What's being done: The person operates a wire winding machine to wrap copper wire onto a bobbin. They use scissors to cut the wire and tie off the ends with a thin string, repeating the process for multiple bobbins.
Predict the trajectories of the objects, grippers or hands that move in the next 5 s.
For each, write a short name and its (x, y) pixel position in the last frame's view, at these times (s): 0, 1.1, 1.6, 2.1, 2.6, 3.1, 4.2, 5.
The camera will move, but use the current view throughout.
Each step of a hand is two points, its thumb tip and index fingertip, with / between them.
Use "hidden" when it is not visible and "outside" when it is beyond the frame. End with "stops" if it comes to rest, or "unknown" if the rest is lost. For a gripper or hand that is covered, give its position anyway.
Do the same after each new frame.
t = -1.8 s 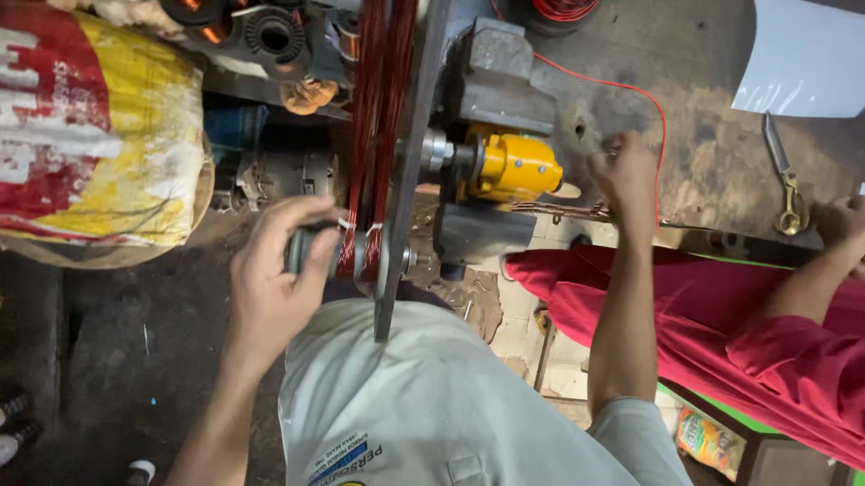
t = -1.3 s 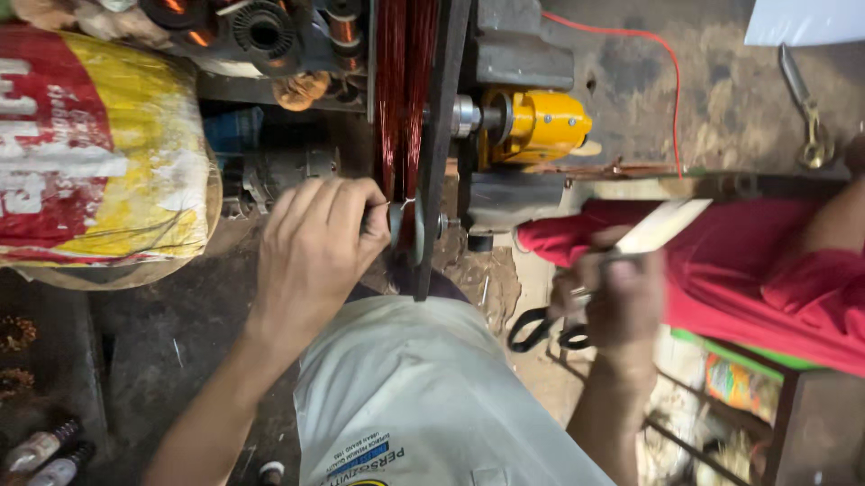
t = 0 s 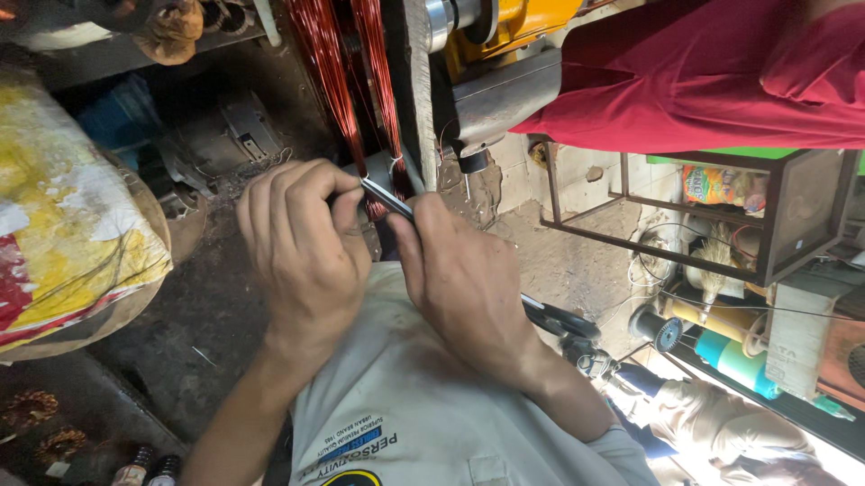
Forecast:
black-handled scissors: (466, 257) (498, 256) (490, 237) (516, 246) (486, 264) (454, 257) (399, 239) (709, 23)
left hand: (357, 184)/(341, 175) (351, 177)/(334, 171) (351, 171)/(327, 157) (344, 170)/(328, 157) (342, 166)/(330, 152) (338, 174)/(333, 158) (335, 214)/(317, 201) (276, 195)/(253, 157)
right hand: (393, 224)/(419, 227) (384, 204)/(421, 213) (477, 224)/(463, 218) (479, 290)/(453, 263) (510, 347)/(454, 272) (522, 330)/(428, 278) (484, 315)/(397, 270) (614, 189)/(620, 45)

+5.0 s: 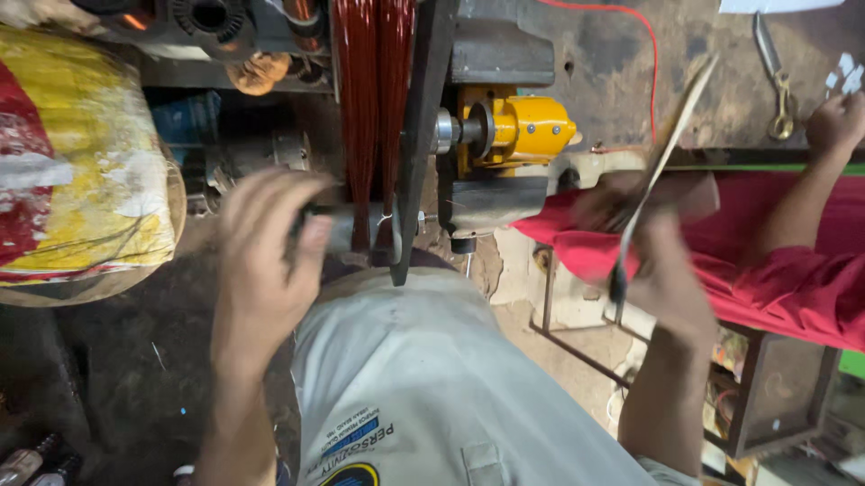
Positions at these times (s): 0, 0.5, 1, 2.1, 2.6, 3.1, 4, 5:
black-handled scissors: (645, 196) (591, 38) (599, 47) stops
winding arm with two bobbins and copper coil: (399, 124) (387, 97) (384, 95) (389, 87) (376, 73) (384, 85) (383, 78) (383, 93)
left hand: (316, 219)/(310, 189) (361, 171)/(340, 118) (370, 199)/(348, 150) (342, 189)/(349, 185) outside (337, 205)/(332, 178) outside (356, 258)/(367, 243)
right hand: (577, 295)/(600, 190) (599, 87)/(612, 36) (616, 97)/(635, 71) (383, 205)/(420, 168) (374, 192)/(415, 161) (374, 199)/(417, 166) (380, 192)/(415, 161) (376, 211)/(419, 167)

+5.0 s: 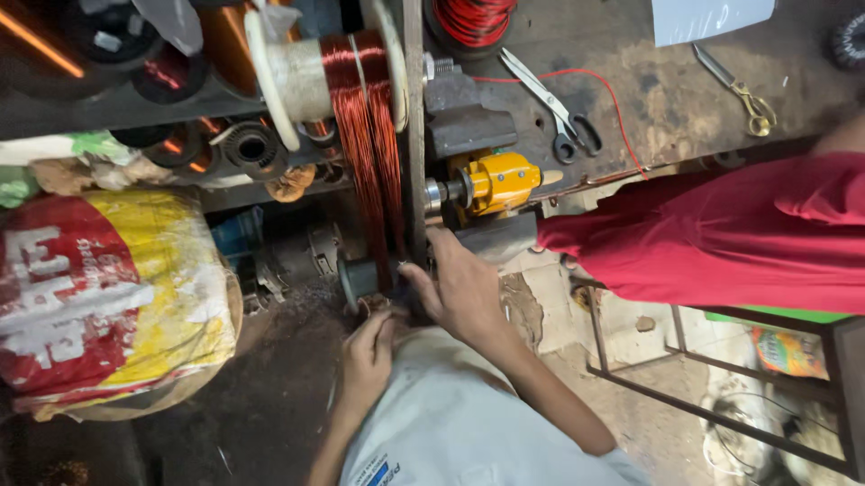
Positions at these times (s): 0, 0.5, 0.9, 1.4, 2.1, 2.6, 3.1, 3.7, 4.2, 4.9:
winding arm with two bobbins and copper coil: (389, 182) (398, 174) (396, 181) (386, 182) (344, 271) (354, 265) (377, 203) (387, 194) stops
thin white string: outside outside outside outside outside outside outside (419, 214) (410, 328) (364, 287)
left hand: (392, 316)/(400, 302) (411, 350)/(420, 341) (341, 324)/(341, 318) (387, 286)/(378, 275) (369, 327)/(366, 319) (360, 325)/(353, 319) (385, 310)/(371, 305) (400, 270)/(387, 262) (397, 264)/(387, 259) (390, 262)/(373, 267)
right hand: (401, 272)/(429, 230) (402, 310)/(423, 280) (410, 321)/(415, 309) (399, 337)/(408, 331) (322, 3)/(315, 2) (353, 49)/(351, 42) outside (461, 216)/(420, 179) (449, 292)/(420, 283) (398, 218)/(378, 205)

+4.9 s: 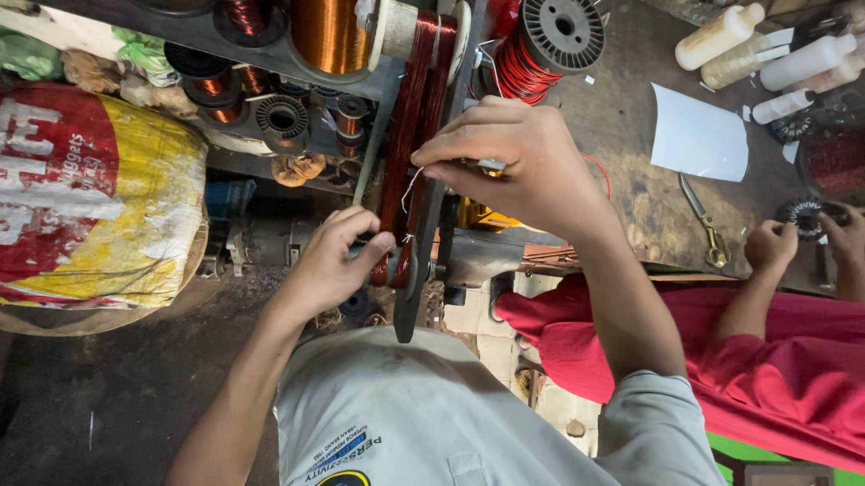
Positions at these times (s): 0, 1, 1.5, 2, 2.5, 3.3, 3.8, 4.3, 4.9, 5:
thin white string: (414, 182) (406, 179) (419, 187) (395, 195) (400, 194) (403, 196) (407, 193) (422, 189) (414, 201) (421, 205)
left hand: (391, 238)/(373, 240) (356, 204)/(356, 191) (409, 209)/(412, 186) (384, 206)/(378, 193) (384, 207)/(384, 191) (375, 211)/(380, 197) (393, 205)/(398, 180) (403, 199)/(402, 184) (404, 213)/(396, 195) (408, 221)/(404, 202)
right hand: (434, 177)/(425, 155) (447, 187)/(443, 168) (428, 204)/(426, 186) (414, 212)/(414, 196) (415, 215)/(417, 197) (420, 214)/(414, 205) (408, 213)/(409, 200) (421, 207)/(426, 197) (420, 210)/(416, 205) (422, 211)/(417, 208)

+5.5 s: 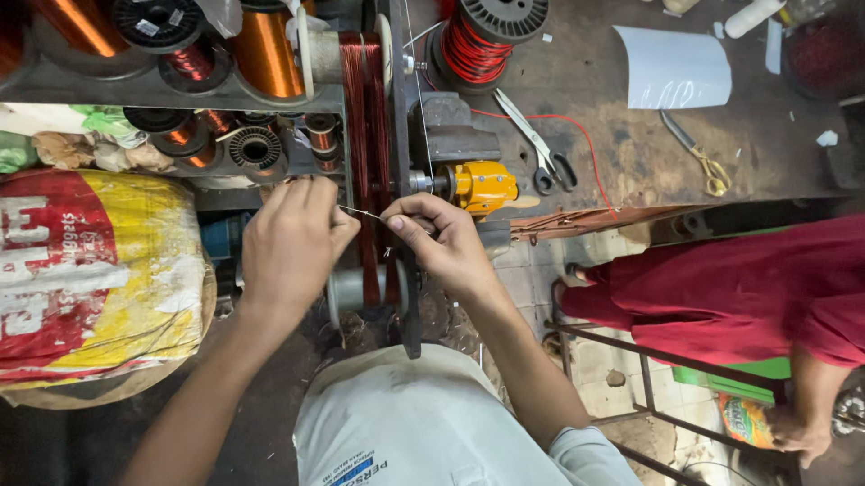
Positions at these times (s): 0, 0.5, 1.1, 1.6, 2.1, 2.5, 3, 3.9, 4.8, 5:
black-handled scissors: (539, 146) (539, 146) (540, 162) (612, 240) (417, 353) (388, 303) (361, 269) (562, 191) (523, 155) (523, 155)
thin white string: (362, 212) (374, 210) (371, 208) (384, 207) (378, 214) (393, 220) (398, 223) (412, 38) stops
left hand: (357, 223)/(333, 210) (366, 229)/(369, 208) (341, 228)/(333, 217) (362, 245)/(373, 209) (347, 228)/(341, 217) (349, 231)/(339, 221) (347, 239)/(338, 225) (347, 178)/(340, 164) (364, 263)/(358, 250) (345, 306)/(313, 265)
right hand: (393, 223)/(388, 215) (455, 207)/(454, 193) (545, 186)/(548, 186) (569, 295)/(555, 272) (434, 439)/(413, 409) (399, 392)/(381, 372) (359, 348)/(345, 331) (542, 243)/(560, 209) (543, 211)/(544, 199) (467, 287)/(458, 272)

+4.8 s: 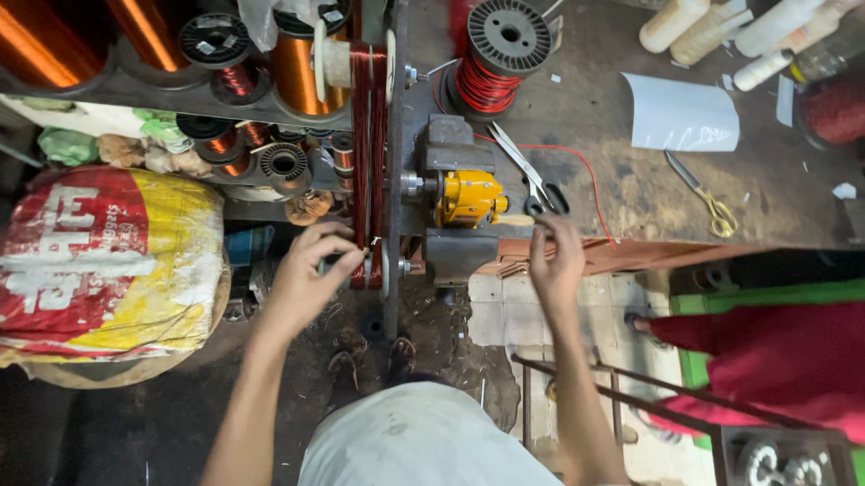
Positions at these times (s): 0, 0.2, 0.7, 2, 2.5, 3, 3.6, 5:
winding arm with two bobbins and copper coil: (378, 175) (383, 172) (388, 186) (365, 212) (370, 177) (382, 173) (383, 178) (377, 197)
left hand: (360, 258)/(357, 247) (337, 295)/(315, 257) (353, 347)/(363, 346) (423, 275)/(361, 265) (387, 327)/(349, 295) (427, 214)/(330, 194) (415, 207)/(342, 189) (412, 213)/(344, 204)
right hand: (538, 232)/(540, 221) (459, 297)/(452, 282) (403, 326)/(403, 296) (364, 218)/(363, 244) (356, 298)/(359, 282) (406, 88)/(356, 119) (390, 81)/(364, 141) (337, 150)/(345, 182)

